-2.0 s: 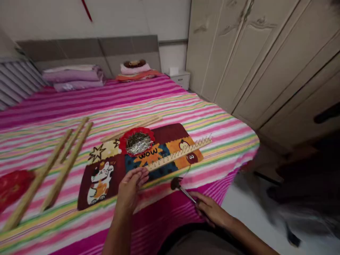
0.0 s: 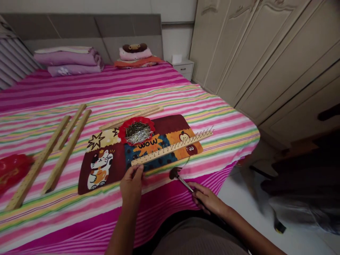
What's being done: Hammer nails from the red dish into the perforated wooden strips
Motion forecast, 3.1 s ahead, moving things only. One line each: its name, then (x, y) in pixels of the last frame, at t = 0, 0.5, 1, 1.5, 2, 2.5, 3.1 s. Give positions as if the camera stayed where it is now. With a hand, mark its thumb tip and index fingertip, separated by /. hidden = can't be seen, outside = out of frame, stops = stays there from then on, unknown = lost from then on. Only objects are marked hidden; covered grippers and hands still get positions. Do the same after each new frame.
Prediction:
claw hammer: (189, 188) (189, 189) (185, 182) (168, 168) (185, 187) stops
left hand: (142, 166)/(142, 167) (147, 158)/(149, 157) (149, 158)/(151, 158) (149, 159)/(151, 160) (147, 159)/(148, 157) (131, 141)/(132, 143) (130, 140)/(128, 141)
right hand: (193, 192)/(186, 183) (194, 192)/(186, 183) (189, 189)/(181, 176) (171, 174)/(162, 166) (188, 193)/(180, 183) (191, 190)/(184, 183) (191, 190)/(184, 183)

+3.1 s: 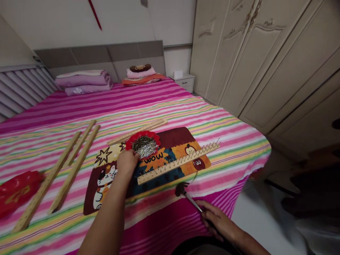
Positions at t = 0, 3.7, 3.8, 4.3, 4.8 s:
claw hammer: (197, 206) (234, 150) stops
left hand: (137, 154)/(134, 156) (72, 175)/(100, 188) (85, 172)/(104, 190) (84, 170)/(105, 187) unknown
right hand: (202, 211)/(193, 201) (233, 122)/(212, 144) (227, 122)/(212, 144) (219, 122)/(208, 144) (213, 134)/(207, 150)

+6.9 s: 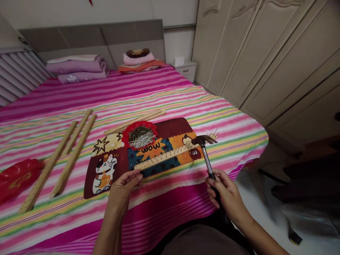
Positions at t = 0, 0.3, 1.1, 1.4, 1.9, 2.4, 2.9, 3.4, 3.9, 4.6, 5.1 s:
claw hammer: (209, 169) (203, 171) (202, 173) (201, 174) (199, 173) (197, 176) (166, 179) (170, 181) (190, 199) stops
left hand: (142, 176)/(139, 171) (146, 171)/(144, 168) (142, 179)/(141, 175) (141, 179)/(141, 180) (146, 163)/(144, 164) (147, 164)/(146, 163) (146, 166)/(148, 164) (147, 165)/(149, 164) (133, 147)/(135, 146) (140, 141)/(140, 144) (131, 146)/(128, 144)
right hand: (208, 179)/(209, 175) (203, 181)/(203, 177) (202, 184)/(201, 180) (201, 183)/(200, 180) (200, 184)/(200, 181) (197, 185)/(197, 181) (172, 187)/(164, 180) (177, 191)/(167, 183) (198, 208)/(188, 197) (196, 205)/(188, 201) (196, 206)/(187, 200)

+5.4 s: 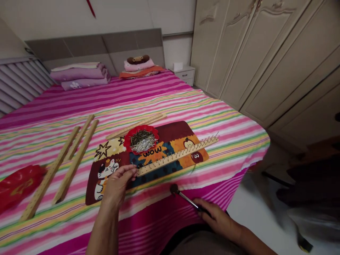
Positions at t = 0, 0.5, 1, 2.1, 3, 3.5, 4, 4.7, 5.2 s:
claw hammer: (192, 203) (193, 204) (185, 193) (191, 200) (189, 199) (190, 201) (191, 201) (188, 201) (159, 186)
left hand: (137, 168)/(134, 166) (144, 169)/(143, 169) (145, 172)/(146, 171) (135, 151)/(137, 150) (130, 153)/(128, 152) (133, 171)/(129, 170) (139, 171)/(138, 170) (141, 172)/(141, 171) (141, 174)/(143, 173)
right hand: (199, 211)/(190, 205) (199, 212)/(190, 205) (192, 203)/(181, 189) (197, 207)/(187, 197) (195, 206)/(186, 196) (195, 207)/(186, 197) (196, 207)/(187, 196) (192, 209)/(183, 196) (165, 192)/(152, 183)

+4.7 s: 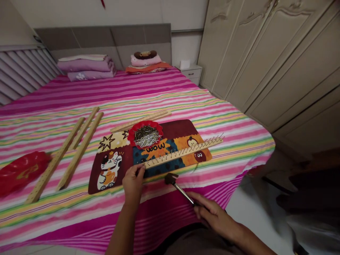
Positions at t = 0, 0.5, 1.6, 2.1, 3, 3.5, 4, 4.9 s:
claw hammer: (189, 198) (163, 181) (192, 196) (193, 196) (193, 196) (193, 196) (185, 193) (193, 203)
left hand: (143, 167)/(143, 166) (143, 168)/(145, 168) (146, 142)/(145, 143) (144, 140)/(145, 142) (135, 163)/(132, 162) (139, 166)/(137, 166) (140, 169)/(140, 168) (141, 170)/(137, 164)
right hand: (193, 206)/(184, 193) (167, 187)/(156, 177) (198, 201)/(190, 192) (199, 200)/(190, 191) (198, 201)/(191, 191) (199, 201)/(191, 191) (188, 201)/(180, 186) (205, 213)/(187, 200)

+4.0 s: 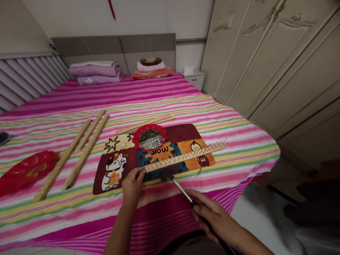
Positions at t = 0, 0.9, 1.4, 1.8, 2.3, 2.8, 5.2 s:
claw hammer: (188, 197) (197, 208) (197, 213) (178, 202) (178, 202) (178, 202) hidden
wooden strip studded with nails: (184, 157) (182, 157) (181, 157) (177, 159) (172, 161) (173, 165) (189, 158)
right hand: (192, 206)/(184, 190) (209, 219)/(191, 204) (204, 217)/(200, 211) (205, 165)/(202, 165) (195, 165)/(193, 165) (195, 163)/(194, 164) (203, 149)/(206, 154)

